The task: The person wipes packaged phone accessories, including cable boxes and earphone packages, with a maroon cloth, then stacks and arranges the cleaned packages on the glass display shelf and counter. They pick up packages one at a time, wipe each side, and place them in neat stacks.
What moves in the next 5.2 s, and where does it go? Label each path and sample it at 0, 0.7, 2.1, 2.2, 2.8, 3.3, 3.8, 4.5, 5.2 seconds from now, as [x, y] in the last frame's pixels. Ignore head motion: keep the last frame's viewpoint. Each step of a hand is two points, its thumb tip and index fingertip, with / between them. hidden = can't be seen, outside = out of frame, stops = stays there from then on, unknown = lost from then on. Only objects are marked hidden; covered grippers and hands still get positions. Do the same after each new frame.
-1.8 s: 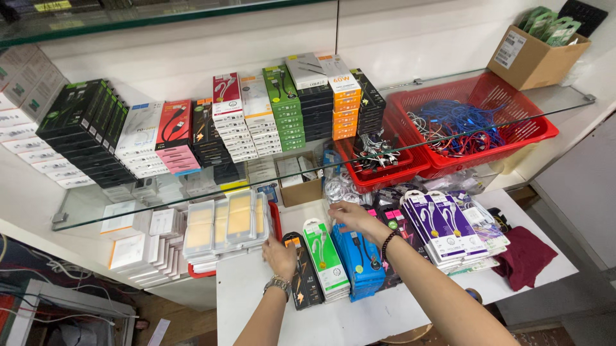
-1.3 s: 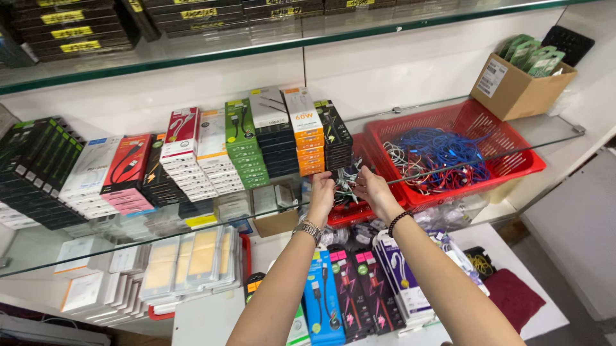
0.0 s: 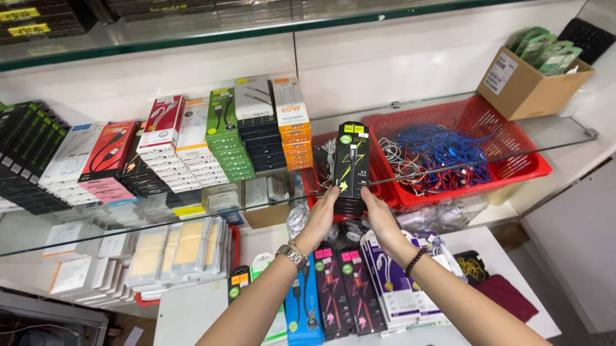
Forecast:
stack of black cable boxes with yellow labels: [351, 165] [220, 268] [203, 294] stops
maroon cloth: [505, 298] [505, 298] [505, 298] [505, 298] [479, 316] [498, 264] [401, 160] [447, 124] [460, 159]
left hand: [335, 187]/[340, 183] [209, 298]/[208, 276] [311, 259]/[300, 233] [346, 255]/[339, 230] [457, 249]/[455, 242] [466, 226]/[472, 239] [363, 157]/[362, 155] [402, 158]/[384, 144] [398, 163]/[381, 147]
right hand: [366, 189]/[351, 194] [240, 291]/[251, 270] [343, 234]/[342, 233] [392, 228]/[390, 225] [470, 312]/[452, 295] [525, 252]/[517, 245] [414, 140]/[433, 119] [425, 122]/[435, 100] [452, 163]/[446, 144]

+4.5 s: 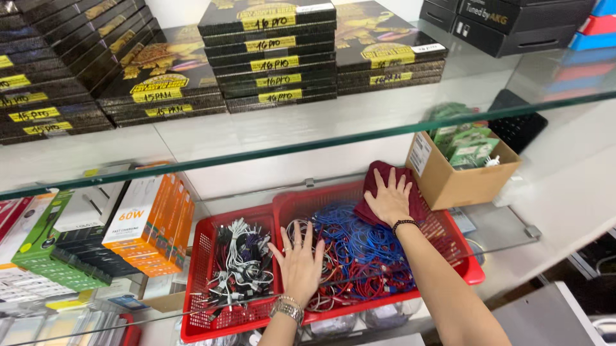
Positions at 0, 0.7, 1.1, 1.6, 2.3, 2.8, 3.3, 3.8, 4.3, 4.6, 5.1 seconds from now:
maroon cloth: [389, 194] [398, 241] [499, 235] [382, 256] [369, 194] [233, 222] [327, 222] [386, 223] [382, 192] [338, 198] [243, 237]
left hand: [322, 242]/[307, 222] [318, 248]/[303, 226] [316, 245]/[299, 224] [318, 242]/[303, 223] [250, 255]/[237, 232] [251, 254]/[223, 230] [248, 253]/[218, 230] [285, 244]/[262, 219] [309, 243]/[285, 220] [303, 238]/[275, 216] [225, 252]/[203, 229]
right hand: [366, 191]/[377, 166] [385, 246]/[378, 224] [463, 238]/[470, 220] [371, 256]/[367, 234] [347, 186]/[360, 167] [241, 225]/[233, 209] [334, 227]/[327, 202] [373, 219]/[377, 194] [360, 189]/[376, 170] [322, 208]/[319, 187] [249, 249]/[238, 227]

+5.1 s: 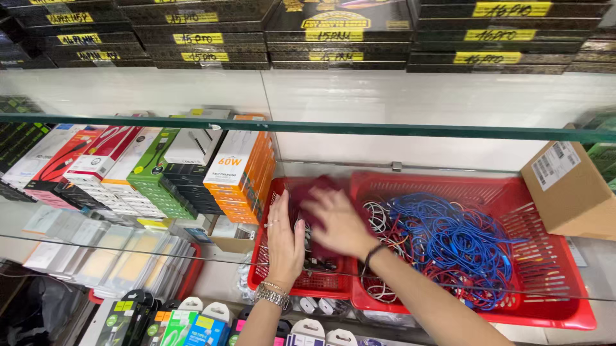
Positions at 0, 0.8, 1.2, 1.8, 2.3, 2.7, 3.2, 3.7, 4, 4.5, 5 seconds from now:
maroon cloth: [325, 211] [332, 258] [406, 260] [490, 220] [491, 262] [437, 207] [361, 203] [330, 236] [515, 251] [478, 214] [471, 190]
left hand: [301, 220]/[284, 192] [306, 236]/[283, 200] [399, 224]/[382, 196] [414, 240]/[394, 210] [411, 229]/[392, 206] [328, 230]/[321, 208] [321, 226]/[315, 202] [309, 226]/[306, 204] [312, 228]/[312, 211] [367, 226]/[362, 208] [425, 239]/[403, 209]
right hand: [321, 222]/[313, 197] [328, 276]/[312, 255] [390, 272]/[385, 240] [468, 221]/[479, 194] [459, 258]/[473, 234] [412, 203]/[430, 180] [341, 208]/[350, 183] [319, 247]/[319, 221] [473, 233]/[495, 211] [444, 210]/[459, 187] [464, 196]/[462, 173]

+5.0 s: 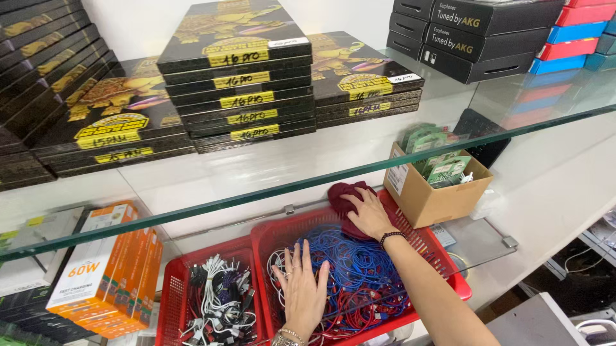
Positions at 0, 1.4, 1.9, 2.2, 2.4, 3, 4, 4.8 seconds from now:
maroon cloth: [354, 207] [272, 290] [301, 331] outside outside outside outside outside
left hand: [326, 264]/[303, 243] [219, 320]/[225, 296] outside outside outside outside outside outside
right hand: [351, 213]/[344, 195] [276, 309]/[259, 285] [322, 327]/[310, 312] outside outside outside outside outside

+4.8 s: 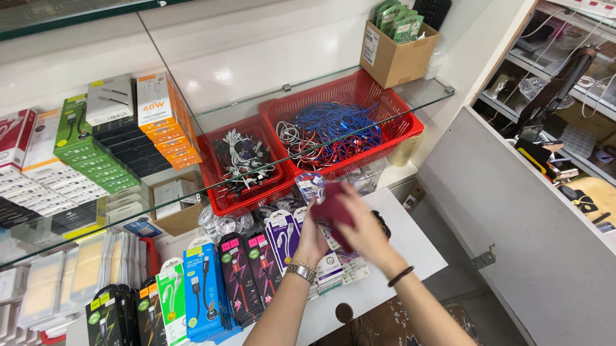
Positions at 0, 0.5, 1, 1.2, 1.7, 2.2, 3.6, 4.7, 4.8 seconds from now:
maroon cloth: [337, 213] [338, 209] [345, 178] [333, 195] [330, 190] [389, 139] [379, 166] [378, 230] [368, 223]
purple and white charger blister pack: [316, 200] [309, 212] [308, 217] [307, 191] [299, 151] [331, 122] [359, 85] stops
purple and white charger blister pack: hidden [342, 245] [342, 245] [342, 245] [342, 245] [342, 245] [342, 245] [351, 225] [351, 218]
left hand: [312, 201]/[324, 203] [320, 225]/[314, 212] [309, 220]/[309, 204] [302, 190]/[297, 195] [292, 156]/[280, 160] [328, 121]/[313, 122] [323, 142]/[320, 139] [352, 206]/[347, 204] [352, 191]/[349, 190]
right hand: [336, 222]/[335, 195] [333, 214]/[334, 190] [343, 159]/[332, 163] [332, 172]/[311, 179] [321, 178]/[313, 170] [381, 129]/[381, 125] [387, 148]/[376, 153] [374, 215]/[368, 214] [364, 214]/[366, 192]

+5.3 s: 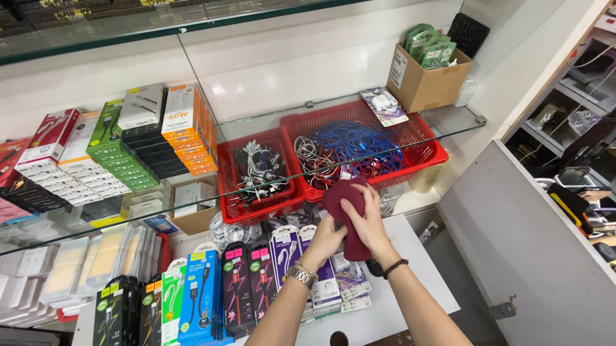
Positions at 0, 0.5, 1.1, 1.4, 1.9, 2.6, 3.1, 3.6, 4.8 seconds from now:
maroon cloth: [347, 213] [352, 208] [331, 233] [374, 231] [375, 267] [378, 268] [378, 268] [378, 268] hidden
purple and white charger blister pack: [345, 197] [327, 205] [315, 199] [309, 208] [320, 205] [334, 199] [352, 189] [378, 127] [384, 104]
small black tray of rubber bands: [375, 265] [375, 265] [375, 265] [375, 265] [375, 265] [381, 256] [390, 240] stops
left hand: [349, 226]/[347, 203] [336, 210]/[316, 196] [307, 204]/[318, 197] [295, 206]/[307, 201] [310, 205]/[313, 201] [319, 205]/[313, 200] [336, 197]/[334, 191] [363, 133]/[354, 132] [369, 116]/[356, 110]
right hand: [344, 202]/[353, 187] [353, 186]/[340, 190] [325, 219]/[334, 195] [373, 216]/[381, 195] [363, 258]/[372, 246] [392, 248]/[394, 245] [398, 229]/[401, 227] [386, 149]/[383, 136] [396, 128]/[401, 126]

